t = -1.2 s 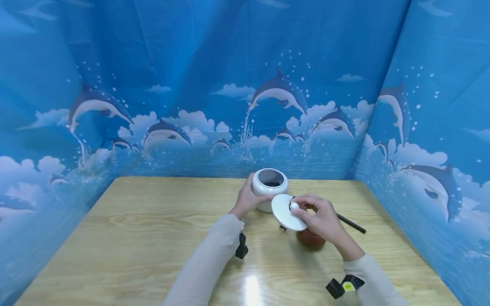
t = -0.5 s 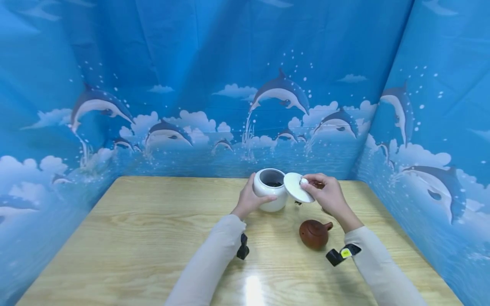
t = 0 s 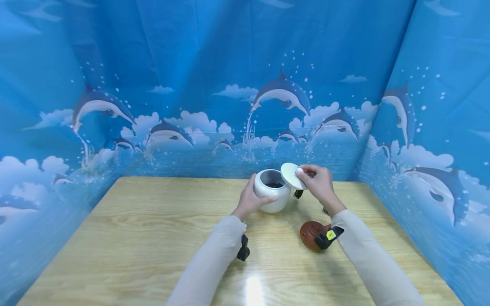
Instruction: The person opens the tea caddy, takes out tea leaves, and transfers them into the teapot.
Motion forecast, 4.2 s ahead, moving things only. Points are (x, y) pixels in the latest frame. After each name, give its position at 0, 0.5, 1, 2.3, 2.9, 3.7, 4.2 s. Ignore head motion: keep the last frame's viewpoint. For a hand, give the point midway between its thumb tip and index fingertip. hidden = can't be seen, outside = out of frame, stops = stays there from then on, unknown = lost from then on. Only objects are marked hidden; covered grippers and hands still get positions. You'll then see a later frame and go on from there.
white tea caddy lid: (293, 176) (282, 171) (273, 174) (270, 176) stops
right hand: (298, 170) (286, 164) (276, 166) (272, 170) stops

